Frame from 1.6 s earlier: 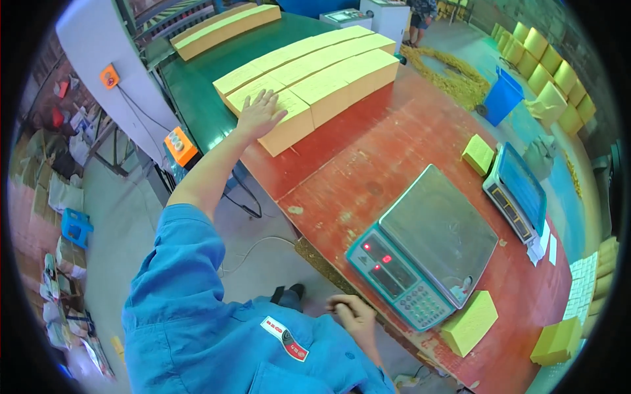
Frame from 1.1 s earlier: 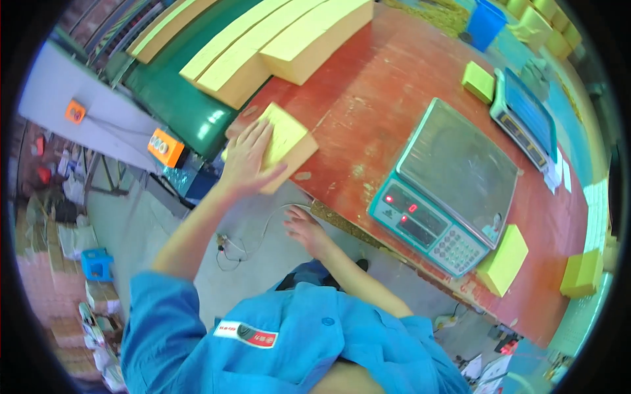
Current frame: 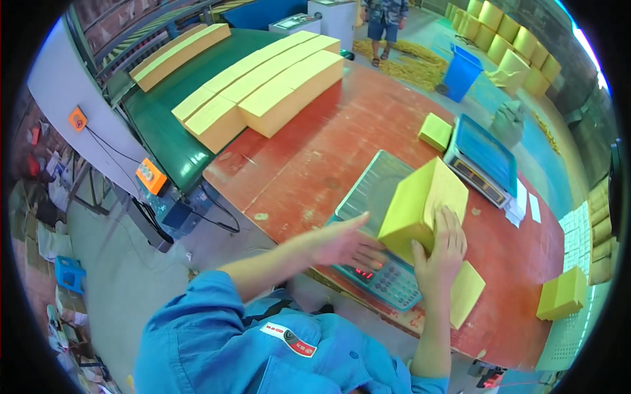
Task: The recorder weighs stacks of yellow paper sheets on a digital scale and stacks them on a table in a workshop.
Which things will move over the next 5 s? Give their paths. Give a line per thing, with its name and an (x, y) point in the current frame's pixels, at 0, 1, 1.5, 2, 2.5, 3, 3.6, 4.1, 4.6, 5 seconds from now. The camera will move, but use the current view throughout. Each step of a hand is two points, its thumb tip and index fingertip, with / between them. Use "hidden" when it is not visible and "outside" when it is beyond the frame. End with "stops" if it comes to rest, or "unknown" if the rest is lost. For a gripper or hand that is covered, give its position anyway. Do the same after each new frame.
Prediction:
thick yellow paper stack: (424, 210) (409, 232) stops
thick yellow paper stack: (268, 108) (246, 183) (237, 208) (304, 181) (451, 174) (454, 183) (450, 179) (444, 188) stops
left hand: (367, 217)/(387, 247) (217, 196)/(221, 162) (211, 212)/(220, 202) (241, 172)/(267, 162) (438, 138)/(433, 145) (439, 150)/(431, 152) (412, 133)/(413, 143) (401, 133)/(416, 142) (269, 197)/(260, 178) unknown
right hand: (418, 243)/(440, 213) (263, 175)/(275, 161) (250, 217)/(265, 205) (373, 219)/(376, 207) (472, 181)/(459, 184) (468, 191)/(454, 192) (464, 192)/(454, 187) (477, 205)/(460, 197) (477, 324)/(485, 319) (474, 322)/(482, 317)

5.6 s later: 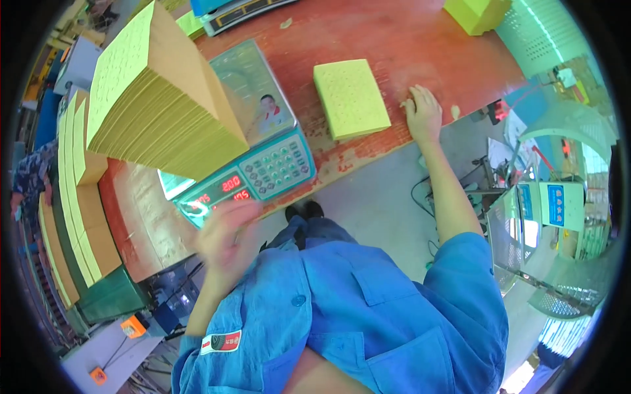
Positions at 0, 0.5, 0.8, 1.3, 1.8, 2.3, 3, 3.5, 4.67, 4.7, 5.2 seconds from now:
thick yellow paper stack: (202, 133) (202, 133) (202, 133) (202, 133) (202, 133) (202, 133) (202, 133) (202, 133) (220, 142) (213, 147) (198, 152)
thick yellow paper stack: (148, 94) (148, 94) (148, 94) (148, 94) (148, 94) (148, 94) (148, 94) (148, 94) (177, 96) (167, 105) (138, 115)
thin bunch of yellow sheets: hidden (348, 90) (345, 87) (375, 136) (294, 123) (138, 41) (143, 47) (141, 52) (151, 46) (140, 57) (118, 100)
left hand: (251, 219)/(254, 212) (354, 131)/(353, 122) (351, 122)/(349, 118) (378, 180)/(380, 170) (240, 187)/(244, 188) (91, 75)/(97, 86) (101, 82)/(105, 94) (116, 199)/(120, 195) (91, 75)/(118, 71) (101, 55)/(127, 54) (107, 95)/(125, 92)
right hand: (411, 99)/(414, 88) (407, 101)/(411, 90) (404, 101)/(406, 90) (401, 150)/(390, 139) (355, 150)/(351, 140) (142, 22)/(157, 1) (149, 34)/(157, 3) (293, 58)/(287, 37) (218, 48)/(210, 50) (210, 55)/(202, 56) (243, 170)/(237, 167)

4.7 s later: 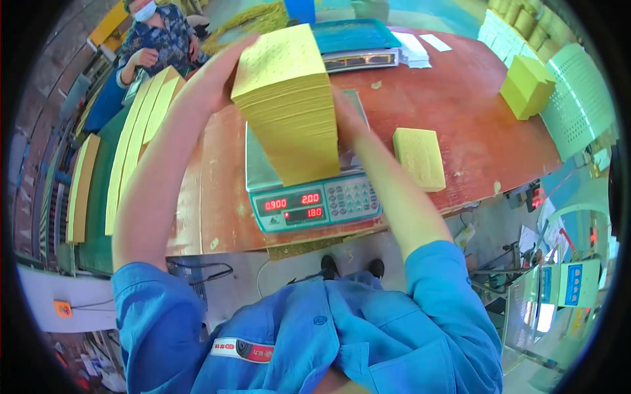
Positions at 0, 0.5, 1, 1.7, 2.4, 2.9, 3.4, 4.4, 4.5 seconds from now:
thick yellow paper stack: (306, 158) (294, 156) (415, 116) (505, 105) (520, 103) stops
thick yellow paper stack: (289, 106) (267, 101) (402, 68) (516, 81) (532, 87) stops
thin bunch of yellow sheets: (279, 59) (248, 82) (352, 41) (510, 67) hidden hidden hidden hidden hidden
left hand: (252, 38)/(269, 51) (239, 72)/(249, 81) (323, 45)/(341, 54) (507, 65)/(495, 73) (535, 157)/(529, 143) (501, 318)/(513, 312) (497, 325)/(509, 329) (494, 336)/(511, 332) (483, 336)/(503, 326)
right hand: (325, 85)/(314, 83) (323, 187)/(315, 184) (436, 129)/(418, 125) (517, 123)/(514, 121) (512, 144)/(511, 140) (438, 354)/(437, 355) (472, 350)/(475, 351) (423, 353)/(421, 353) (411, 352)/(415, 350)

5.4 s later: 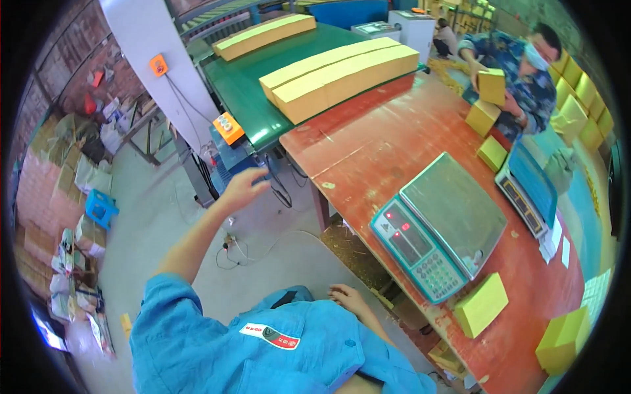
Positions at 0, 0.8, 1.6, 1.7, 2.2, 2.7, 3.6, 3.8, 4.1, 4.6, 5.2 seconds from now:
thick yellow paper stack: (301, 101) (301, 101) (301, 101) (301, 101) (301, 101) (301, 101) (301, 101) (301, 101) (339, 134) (317, 165) (468, 198)
left hand: (267, 186)/(265, 172) (227, 141)/(229, 129) (222, 141)/(228, 133) (221, 140)/(227, 133) (220, 138)/(226, 132) (219, 139)/(226, 131) (222, 138)/(225, 131) (291, 111)/(295, 96) (343, 143)/(348, 120) (300, 145)/(317, 146) (449, 183)/(470, 187)
right hand: (335, 291)/(331, 286) (293, 211)/(292, 208) (337, 188)/(336, 181) (335, 187)/(336, 181) (329, 185)/(329, 181) (329, 186)/(329, 181) (309, 204)/(306, 200) (293, 216)/(294, 210) (308, 212)/(309, 210) (302, 194)/(332, 180) (466, 204)/(490, 182)

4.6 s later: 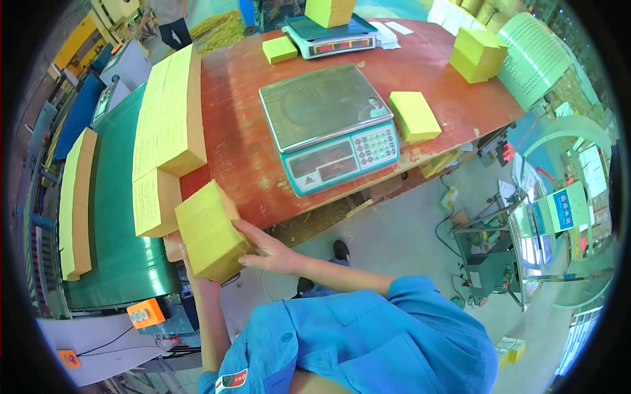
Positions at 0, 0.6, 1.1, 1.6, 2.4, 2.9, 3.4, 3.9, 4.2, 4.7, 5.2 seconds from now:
thick yellow paper stack: (212, 232) (310, 96) (316, 93) (329, 107) stops
thick yellow paper stack: (181, 146) (181, 146) (176, 147) (201, 164) (224, 231) (227, 163) (308, 44) (313, 45) (313, 47) (323, 59) (323, 59)
left hand: (186, 244)/(192, 225) (291, 102)/(304, 83) (188, 138)/(167, 139) (209, 169)/(192, 145) (208, 258)/(212, 247) (184, 207)/(202, 182) (282, 32)/(282, 48) (288, 35)/(283, 52) (275, 37)/(275, 52) (217, 212)/(230, 206) (253, 228)/(263, 227)
right hand: (242, 260)/(236, 222) (322, 93)/(315, 61) (339, 110)/(324, 80) (295, 163)/(277, 133) (240, 227)/(237, 211) (303, 152)/(290, 162) (334, 44)/(328, 54) (335, 47)/(329, 59) (336, 54)/(328, 65) (417, 140)/(407, 140) (390, 204)/(381, 205)

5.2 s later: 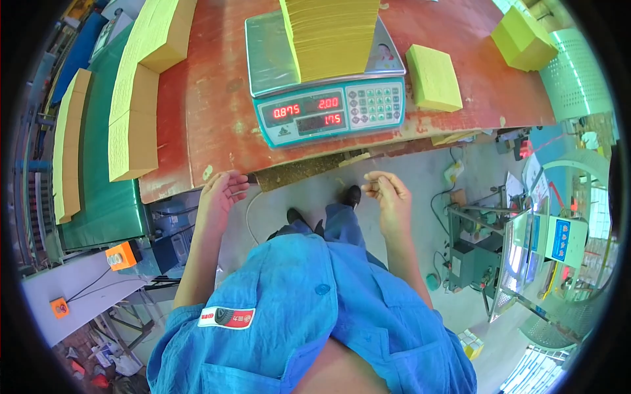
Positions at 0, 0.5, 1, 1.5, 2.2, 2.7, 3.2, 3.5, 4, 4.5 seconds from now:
thin bunch of yellow sheets: hidden hidden (439, 74) (444, 115) outside outside outside outside hidden hidden
left hand: (224, 175)/(236, 173) (402, 148)/(404, 142) (430, 106)/(434, 98) (439, 151)/(446, 142) outside outside outside outside (186, 175)/(193, 174) (194, 141)/(202, 142)
right hand: (383, 178)/(373, 176) (410, 164)/(401, 163) (441, 173)/(434, 173) (456, 132)/(446, 126) outside outside outside outside (439, 103)/(431, 94) (436, 100)/(427, 91)

